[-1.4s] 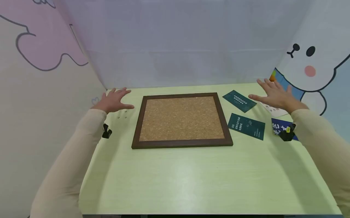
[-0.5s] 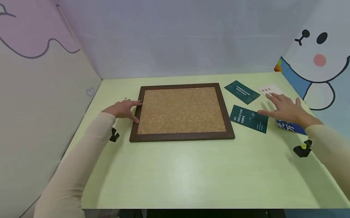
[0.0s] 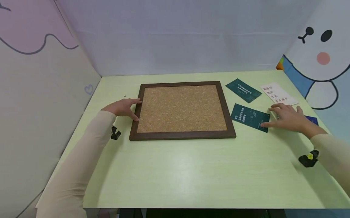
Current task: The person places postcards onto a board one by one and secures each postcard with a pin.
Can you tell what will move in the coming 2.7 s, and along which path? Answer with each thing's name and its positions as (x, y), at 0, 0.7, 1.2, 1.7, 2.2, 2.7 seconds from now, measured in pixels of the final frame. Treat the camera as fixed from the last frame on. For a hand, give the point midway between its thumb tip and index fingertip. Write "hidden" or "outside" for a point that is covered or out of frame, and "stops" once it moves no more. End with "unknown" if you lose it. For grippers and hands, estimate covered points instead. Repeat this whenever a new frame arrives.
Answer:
dark teal postcard with white text and small drawing: (250, 117) (251, 117) (252, 116) (253, 114) (254, 112) (254, 109)
right hand: (264, 117) (264, 119) (266, 116) (270, 111) (273, 107) (274, 102)

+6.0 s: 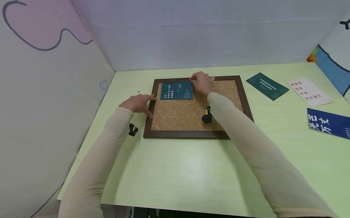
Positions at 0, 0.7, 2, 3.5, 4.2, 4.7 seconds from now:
left hand: (153, 107) (153, 107) (153, 107) (125, 103) (127, 102) (127, 107)
right hand: (190, 80) (190, 82) (188, 91) stops

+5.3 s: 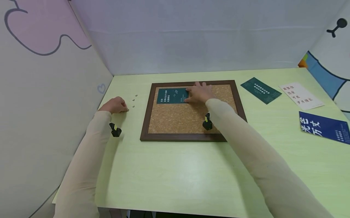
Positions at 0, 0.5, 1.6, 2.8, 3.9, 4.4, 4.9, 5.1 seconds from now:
small metal pin: (128, 110) (128, 110) hidden (131, 107) (155, 89) (159, 89) stops
left hand: (126, 110) (126, 108) (128, 110) (128, 106) (152, 89) (157, 89) stops

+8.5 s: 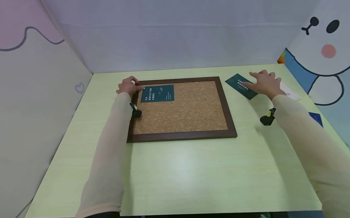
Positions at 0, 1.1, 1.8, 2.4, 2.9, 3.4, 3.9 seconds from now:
pale pink postcard with red text: (284, 90) (284, 90) (282, 90) (283, 89) (285, 88) (287, 83) (271, 69)
right hand: (246, 77) (293, 99) (293, 98) (298, 96) (308, 89) (315, 82) (295, 67)

